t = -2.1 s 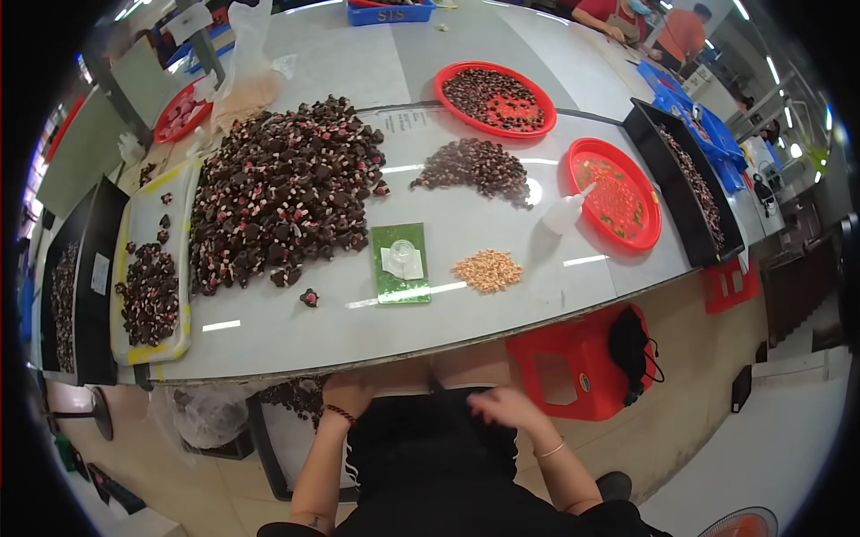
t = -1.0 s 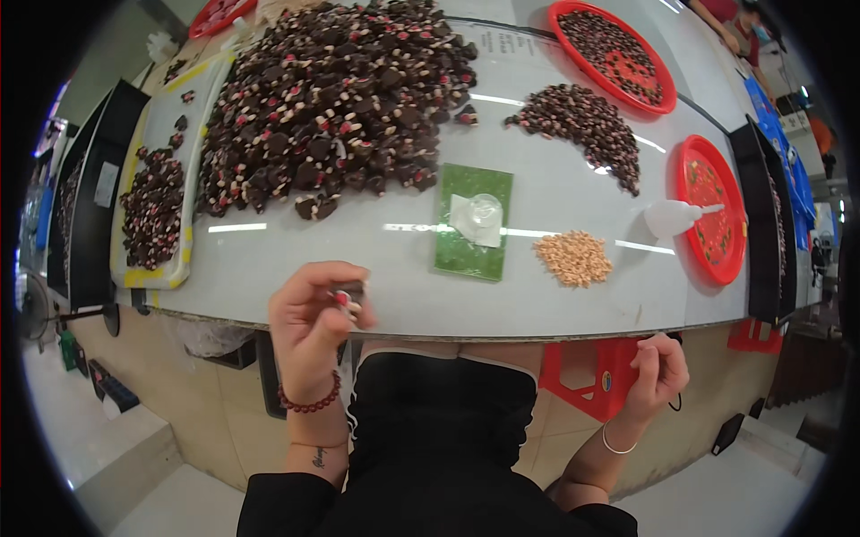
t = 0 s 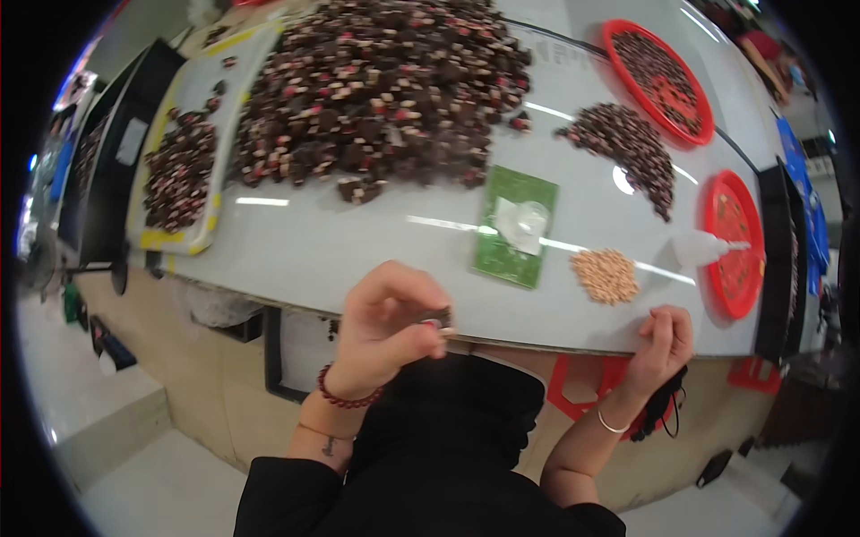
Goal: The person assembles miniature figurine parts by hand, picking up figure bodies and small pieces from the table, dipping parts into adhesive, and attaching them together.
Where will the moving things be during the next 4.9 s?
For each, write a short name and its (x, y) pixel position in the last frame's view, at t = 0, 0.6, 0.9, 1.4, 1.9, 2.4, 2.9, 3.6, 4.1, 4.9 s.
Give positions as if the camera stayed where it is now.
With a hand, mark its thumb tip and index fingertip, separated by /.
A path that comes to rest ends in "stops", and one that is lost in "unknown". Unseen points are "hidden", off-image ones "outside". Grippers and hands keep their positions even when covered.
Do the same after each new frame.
brown figurine body with red badge: (435, 322) (501, 393) (492, 384) (519, 381) (518, 368) (499, 358) (494, 359) (513, 393) (505, 396) hidden
small dark figurine head: hidden hidden hidden (531, 378) (543, 296) (549, 224) (554, 282) (528, 388) (517, 392) hidden
brown figurine body with red badge: (349, 191) (349, 191) (349, 191) (349, 191) (349, 191) (349, 191) (349, 191) (349, 191) (349, 191) (317, 215)
left hand: (433, 330)/(435, 302) (492, 398)/(518, 383) (485, 380)/(505, 382) (518, 389)/(521, 379) (512, 375)/(514, 368) (488, 365)/(503, 342) (485, 379)/(502, 324) (518, 412)/(524, 366) (510, 408)/(515, 377) (364, 211)/(350, 179)
right hand: (664, 314)/(653, 314) (642, 192)/(645, 188) (638, 183)/(641, 180) (522, 380)/(530, 367) (546, 364)/(536, 351) (562, 236)/(566, 230) (564, 278)/(565, 272) (539, 396)/(530, 389) (534, 396)/(522, 394) (582, 361)/(582, 361)

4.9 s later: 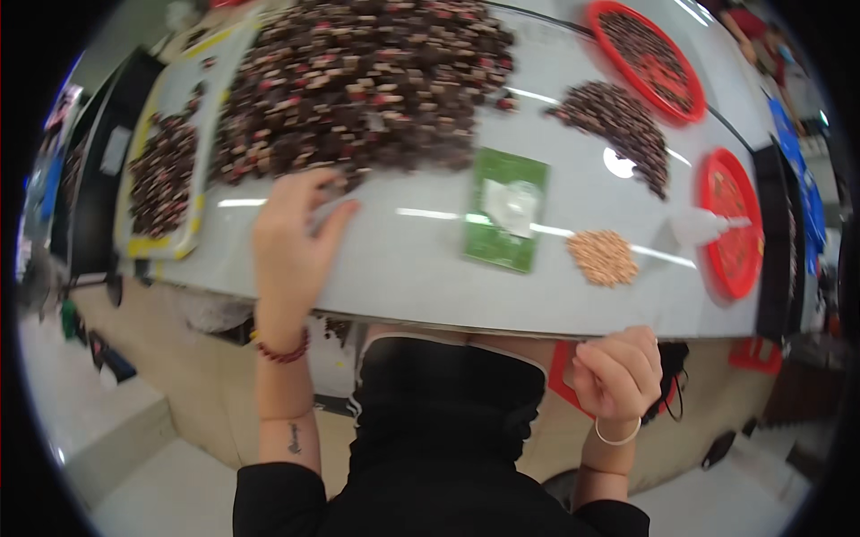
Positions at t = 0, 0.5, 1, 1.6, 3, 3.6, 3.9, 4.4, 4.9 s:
brown figurine body with red badge: (297, 208) (279, 225) (376, 292) (533, 386) (445, 334) (498, 359) (508, 367) (499, 338) (493, 350)
tiny beige figurine limb: hidden hidden hidden (541, 400) hidden (531, 377) (536, 382) (525, 346) (508, 355)
left hand: (349, 200)/(333, 168) (299, 223)/(284, 210) (510, 365)/(514, 369) (533, 388)/(540, 388) (441, 344)/(477, 332) (474, 343)/(522, 357) (493, 356)/(529, 373) (479, 304)/(515, 320) (465, 319)/(502, 332)
right hand: (584, 348)/(585, 349) (634, 298)/(643, 287) (592, 374)/(608, 370) (518, 412)/(542, 392) (550, 283)/(552, 260) (516, 371)/(533, 364) (515, 387)/(543, 372) (646, 237)/(652, 221) (653, 202)/(653, 184)

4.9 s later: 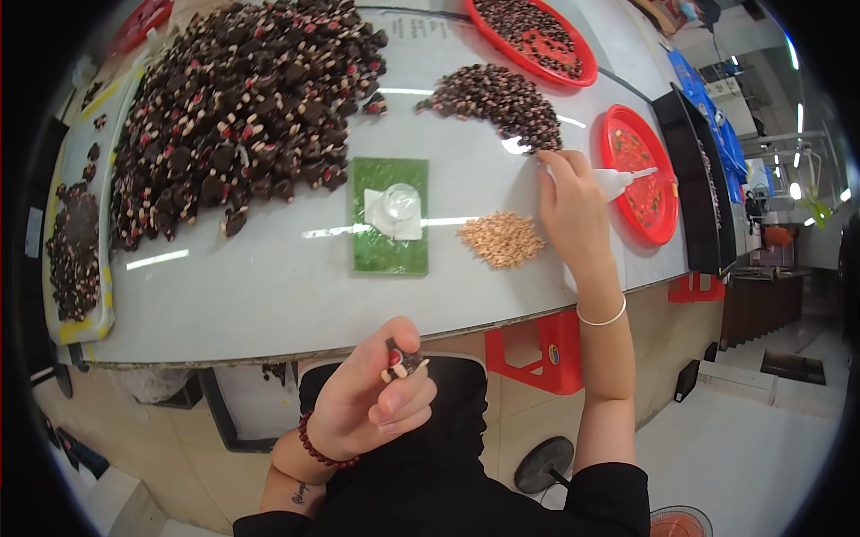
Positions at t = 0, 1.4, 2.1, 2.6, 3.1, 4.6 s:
brown figurine body with red badge: (403, 362) (411, 328) (421, 392) (433, 388) (415, 376) (415, 367)
tiny beige figurine limb: (423, 362) (432, 326) hidden hidden hidden hidden
small dark figurine head: hidden (475, 337) (483, 393) hidden hidden (434, 387)
left hand: (371, 337)/(409, 341) (389, 317)/(396, 310) (438, 413)/(434, 395) (450, 388)/(442, 374) (429, 369)/(416, 358) (412, 390)/(412, 337)
right hand: (552, 172)/(549, 155) (485, 335)/(490, 338) (487, 395)/(498, 406) (462, 379)/(468, 368) (446, 372)/(449, 361) (454, 375)/(436, 375)

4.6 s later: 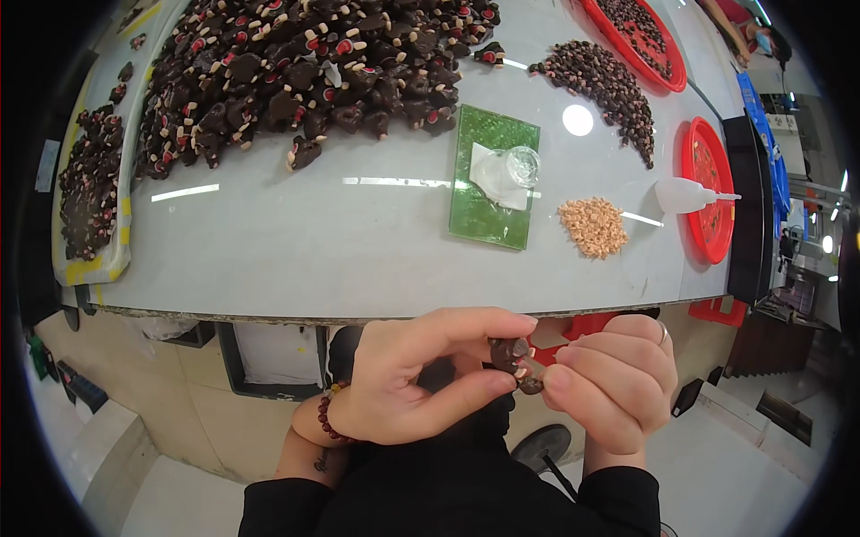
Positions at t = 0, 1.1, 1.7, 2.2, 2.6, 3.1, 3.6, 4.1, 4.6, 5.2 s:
brown figurine body with red badge: (509, 356) (509, 374) hidden hidden hidden hidden hidden hidden hidden hidden
brown figurine body with red badge: (304, 154) (304, 154) (304, 154) (305, 269) (422, 389) (489, 398) (455, 385) (489, 363) (530, 368) (510, 373)
tiny beige figurine limb: hidden hidden hidden hidden (595, 255) (566, 210) (532, 179) (543, 361) (550, 369) (525, 384)
left hand: (499, 379)/(515, 323) (509, 393)/(514, 354) (276, 186)/(258, 145) (320, 267)/(289, 233) (421, 427)/(414, 369) (487, 417)/(507, 375) (470, 406)/(475, 374) (495, 385)/(487, 336) (537, 388)/(534, 343) (514, 398)/(527, 353)
right hand: (548, 368)/(547, 372) (537, 365)/(543, 367) (563, 324)/(570, 321) (612, 277)/(621, 268) (606, 259)/(612, 253) (583, 207)/(588, 192) (555, 175)/(558, 164) (547, 363)/(546, 352) (559, 370)/(565, 359) (592, 335)/(612, 341)

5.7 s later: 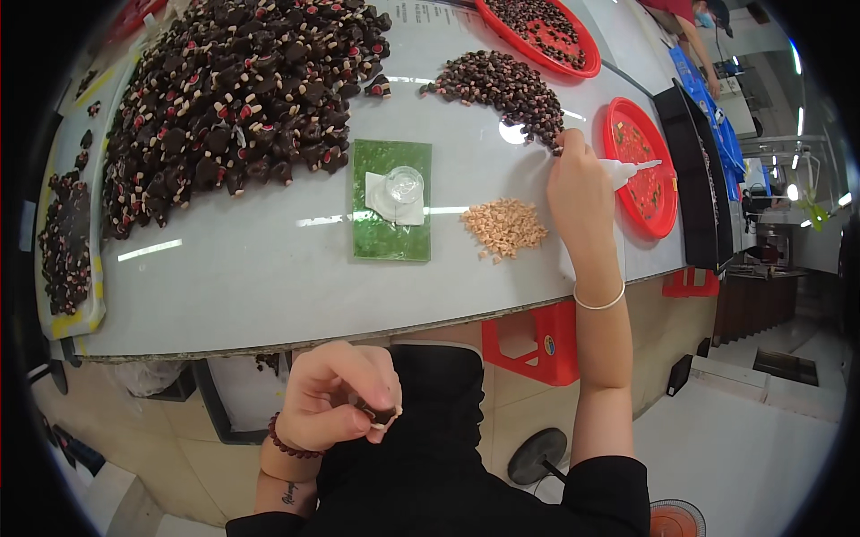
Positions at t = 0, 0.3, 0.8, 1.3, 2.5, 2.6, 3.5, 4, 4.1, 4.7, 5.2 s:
brown figurine body with red badge: (379, 412) (388, 410) (406, 406) (417, 388) (413, 339) (402, 335) (422, 360) (440, 378) (440, 378) hidden hidden
small dark figurine head: (558, 150) (570, 172) hidden hidden hidden (491, 200) (452, 387) (459, 375) (458, 375) hidden hidden
brown figurine body with red badge: hidden hidden hidden hidden (234, 182) (234, 182) (234, 182) (234, 182) (234, 182) (234, 182) (229, 201)
left hand: (361, 421)/(375, 403) (374, 418)/(391, 408) (400, 415)/(419, 404) (414, 397)/(438, 386) (425, 355)/(437, 335) (399, 342)/(419, 313) (431, 408)/(424, 334) (453, 392)/(448, 358) (453, 392)/(448, 358) (66, 226)/(56, 218) (250, 217)/(231, 194)
right hand: (569, 158)/(569, 145) (574, 178)/(574, 156) (583, 202)/(577, 182) (584, 216)/(582, 203) (487, 295)/(491, 294) (494, 219)/(498, 214) (454, 363)/(454, 363) (471, 375)/(454, 377) (471, 373)/(454, 375) (578, 262)/(585, 255) (568, 267)/(570, 258)

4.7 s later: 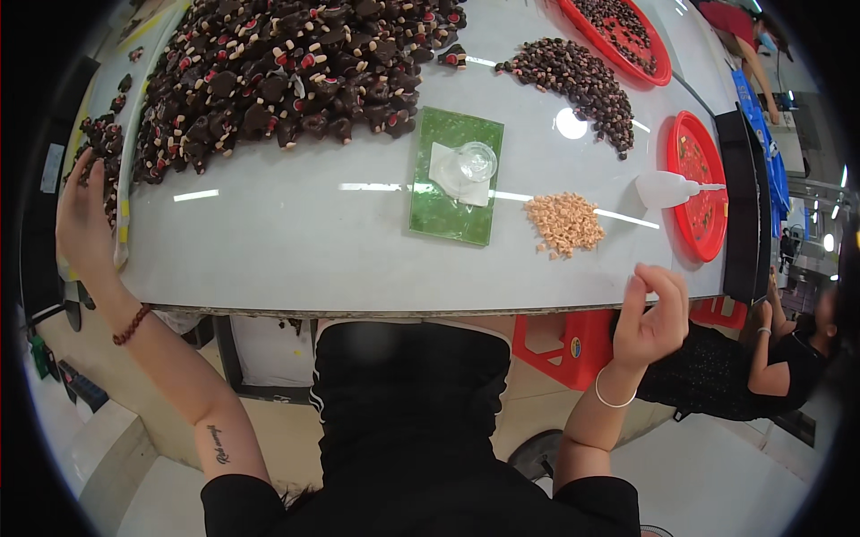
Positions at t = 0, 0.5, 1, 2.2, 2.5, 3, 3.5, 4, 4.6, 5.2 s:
brown figurine body with red badge: (288, 133) (278, 155) (290, 259) (423, 333) (458, 351) (434, 349) (428, 347) (475, 347) (436, 350) (428, 347)
tiny beige figurine limb: hidden hidden hidden (491, 375) (505, 347) (496, 179) (484, 363) (503, 349) hidden hidden
left hand: (94, 168)/(83, 160) (300, 173)/(282, 147) (302, 256)/(309, 240) (482, 373)/(484, 372) (468, 362)/(483, 350) (429, 361)/(455, 332) (402, 336)/(449, 326) (444, 333)/(481, 337) (416, 328)/(433, 316) (411, 331)/(427, 316)
right hand: (631, 275)/(641, 269) (619, 277)/(624, 269) (579, 270)/(587, 260) (470, 387)/(496, 366) (504, 326)/(516, 317) (519, 179)/(526, 166) (464, 362)/(482, 352) (488, 339)/(513, 342) (487, 359)/(498, 349) (482, 357)/(488, 350)

